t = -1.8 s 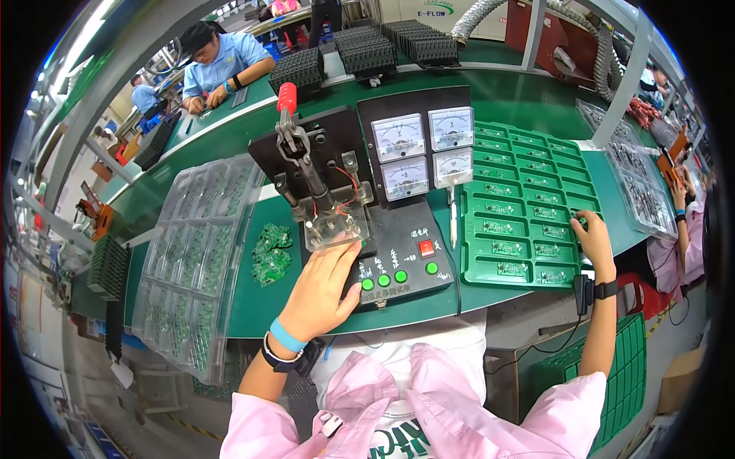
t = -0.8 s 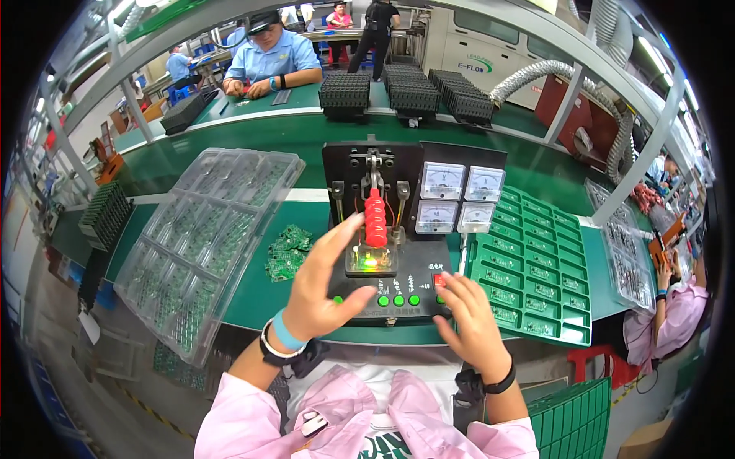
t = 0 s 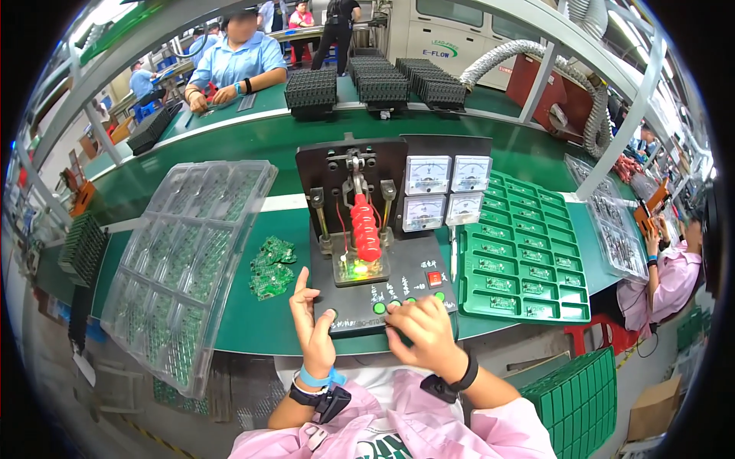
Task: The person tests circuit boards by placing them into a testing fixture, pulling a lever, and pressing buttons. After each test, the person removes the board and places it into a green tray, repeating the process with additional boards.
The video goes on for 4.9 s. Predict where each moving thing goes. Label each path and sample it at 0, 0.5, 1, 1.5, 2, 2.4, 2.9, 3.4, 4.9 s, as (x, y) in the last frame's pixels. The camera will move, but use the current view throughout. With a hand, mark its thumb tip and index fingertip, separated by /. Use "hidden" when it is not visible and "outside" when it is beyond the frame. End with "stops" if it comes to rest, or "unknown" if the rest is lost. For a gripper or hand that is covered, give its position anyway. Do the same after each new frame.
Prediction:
red-handled fixture lever: (365, 228) (372, 230) (347, 115) stops
small green circuit board: (361, 273) (361, 273) (361, 273) (359, 269) (436, 263) (536, 263) (552, 265) (553, 245) (564, 249)
small green circuit board: hidden hidden hidden (270, 293) (351, 266) (360, 268) (358, 269) (354, 269) (360, 272)
left hand: (330, 313)/(318, 289) (335, 315)/(326, 294) (299, 312)/(296, 298) (270, 300)/(265, 285) (350, 289)/(361, 268) (377, 301)/(374, 269) (386, 309)/(377, 264) (391, 313)/(374, 267) (324, 316)/(302, 281)
right hand: (389, 328)/(382, 306) (356, 285)/(336, 250) (429, 213)/(427, 207) (371, 272)/(376, 252) (444, 272)/(455, 263) (532, 270)/(540, 266) (555, 257)/(557, 254) (559, 236)/(560, 233) (391, 325)/(388, 310)

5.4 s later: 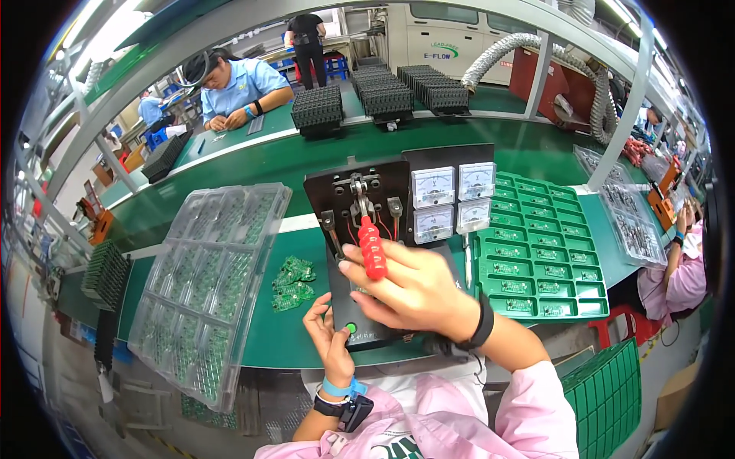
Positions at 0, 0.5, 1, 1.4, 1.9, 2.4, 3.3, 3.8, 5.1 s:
red-handled fixture lever: (372, 249) (343, 140) stops
small green circuit board: (375, 285) (375, 285) (372, 285) (432, 270) (570, 228) stops
small green circuit board: hidden hidden (335, 297) (370, 284) (369, 282) (371, 284) stops
left hand: (348, 332)/(325, 304) (297, 310)/(292, 293) (318, 309)/(325, 296) (370, 305)/(379, 284) (380, 317)/(375, 283) (386, 319)/(389, 269) (334, 327)/(333, 297) (353, 329)/(347, 266) (292, 303)/(294, 290)
right hand: (366, 283)/(351, 252) (415, 244)/(409, 229) (384, 287)/(387, 269) (439, 279)/(448, 269) (579, 222)/(578, 218) (577, 238)/(576, 228) (411, 345)/(401, 325) (407, 338)/(403, 323) (387, 282)/(391, 268)

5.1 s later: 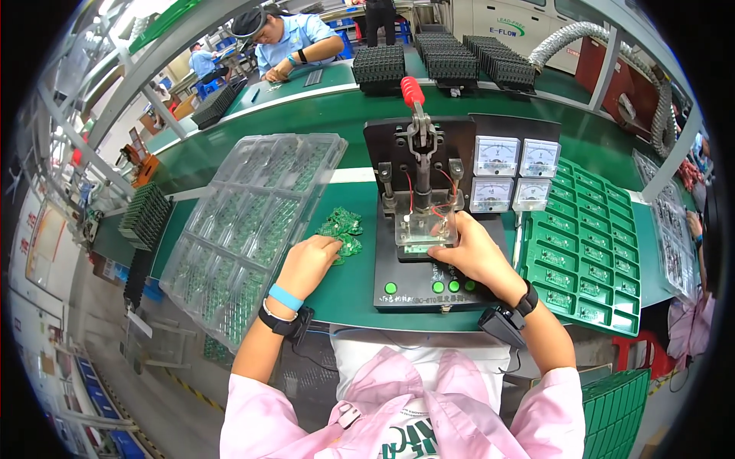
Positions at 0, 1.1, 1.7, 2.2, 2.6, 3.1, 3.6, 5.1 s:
red-handled fixture lever: (412, 92) (412, 92) (413, 91) (416, 210) stops
small green circuit board: (423, 248) (624, 298) stops
small green circuit board: (339, 248) (426, 242) (421, 250) (421, 250) (421, 250) (421, 250) (421, 250) (625, 327)
small green circuit board: hidden (324, 268) (324, 268) (324, 268) (325, 268) (326, 268) (327, 268) (430, 246)
left hand: (334, 256)/(338, 243) (419, 268)/(432, 246) (440, 180)/(440, 123) (393, 280)/(398, 259) (379, 283)/(380, 247) (388, 295)/(398, 240) (336, 274)/(334, 257) (438, 306)/(437, 259)
right hand: (435, 248)/(441, 235) (619, 297)/(625, 292) (448, 314)/(452, 294) (442, 320)/(450, 296) (444, 321)/(444, 300) (436, 285)/(438, 246) (470, 176)/(473, 161) (634, 324)/(637, 319)

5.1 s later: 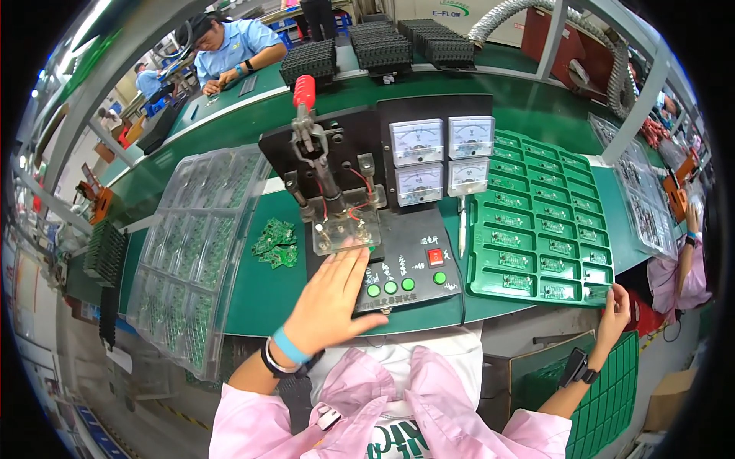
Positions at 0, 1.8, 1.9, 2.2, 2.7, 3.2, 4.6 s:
red-handled fixture lever: (304, 92) (282, 100) (284, 74) (301, 90) stops
small green circuit board: (355, 249) (349, 252) (349, 252) (349, 252) (376, 237) (423, 277) (582, 194)
small green circuit board: hidden hidden hidden hidden (304, 239) hidden (352, 253)
left hand: (378, 307)/(368, 259) (328, 299)/(309, 238) (330, 296)/(311, 237) (275, 269)/(273, 248) (300, 258)/(297, 248) (332, 273)/(328, 269) (386, 330)/(369, 264)
right hand: (608, 289)/(611, 283) (287, 131)/(282, 61) (276, 86)/(283, 28) (407, 161)/(407, 148) (389, 237)/(387, 219) (450, 264)/(453, 256) (577, 198)/(578, 183)

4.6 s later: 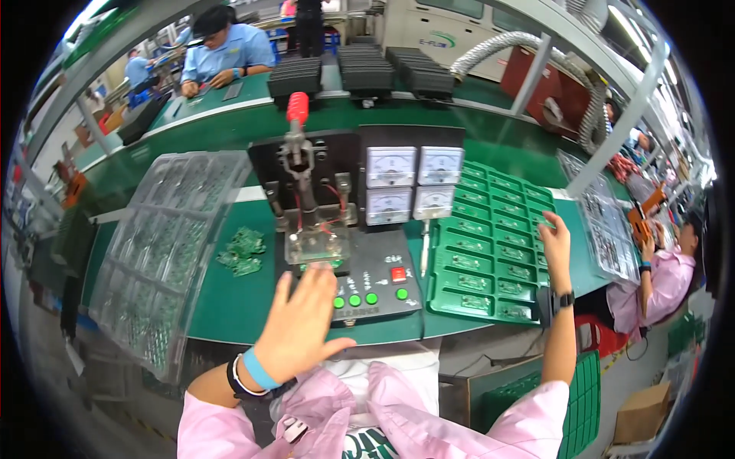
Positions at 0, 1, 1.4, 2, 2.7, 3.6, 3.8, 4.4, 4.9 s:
red-handled fixture lever: (297, 109) (297, 109) (297, 109) (297, 109) (297, 109) (297, 109) (297, 109) (292, 222) (305, 233)
small green circuit board: (320, 266) (321, 266) (321, 266) (321, 266) (321, 257) (539, 195) stops
small green circuit board: hidden hidden hidden (250, 265) (225, 260) (315, 259) (313, 260) (320, 263) (320, 263)
left hand: (349, 342)/(336, 277) (285, 309)/(283, 282) (298, 309)/(301, 249) (254, 286)/(248, 264) (218, 270)/(221, 259) (327, 300)/(328, 265) (326, 302)/(326, 267) (317, 204)/(312, 161) (293, 313)/(286, 285)
right hand: (539, 229)/(542, 215) (359, 334)/(350, 311) (355, 331)/(348, 308) (331, 124)/(340, 97) (331, 267)/(341, 249) (538, 194)/(543, 194) (541, 195)/(548, 194) (437, 299)/(429, 292) (357, 336)/(347, 315)

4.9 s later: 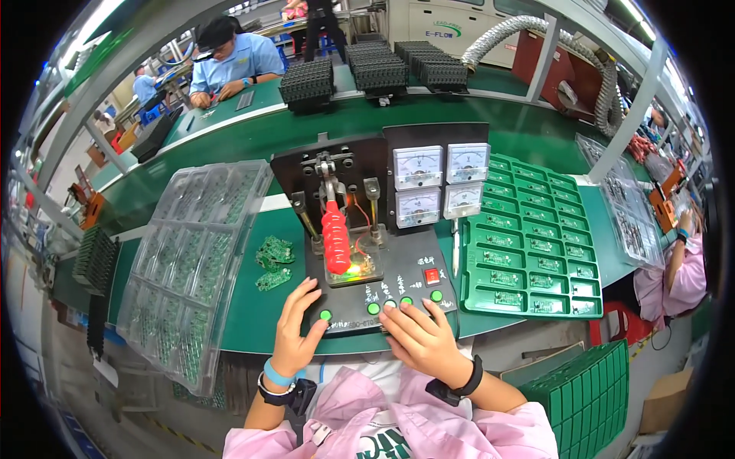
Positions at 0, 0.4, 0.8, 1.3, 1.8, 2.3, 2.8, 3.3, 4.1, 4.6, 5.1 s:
red-handled fixture lever: (335, 239) (335, 239) (314, 182) (314, 114) stops
green plastic compartment tray: (588, 398) (588, 398) (588, 398) (588, 398) (588, 398) (636, 400) (593, 401) hidden (575, 297) (536, 239) (532, 232)
green plastic compartment tray: hidden hidden hidden hidden hidden (632, 398) (605, 396) (586, 404) (575, 434) stops
left hand: (327, 321)/(319, 293) (329, 309)/(323, 257) (335, 317)/(321, 275) outside outside outside/(385, 444) (541, 409)/(542, 414) (531, 383)/(521, 375) (531, 315)/(535, 307) (324, 389)/(343, 365) (260, 296)/(265, 280)
right hand: (393, 340)/(383, 320) (392, 337)/(382, 316) (306, 167)/(306, 106) (559, 321)/(571, 314) (549, 393)/(552, 401) (640, 413)/(639, 413) (547, 416)/(543, 422) unknown

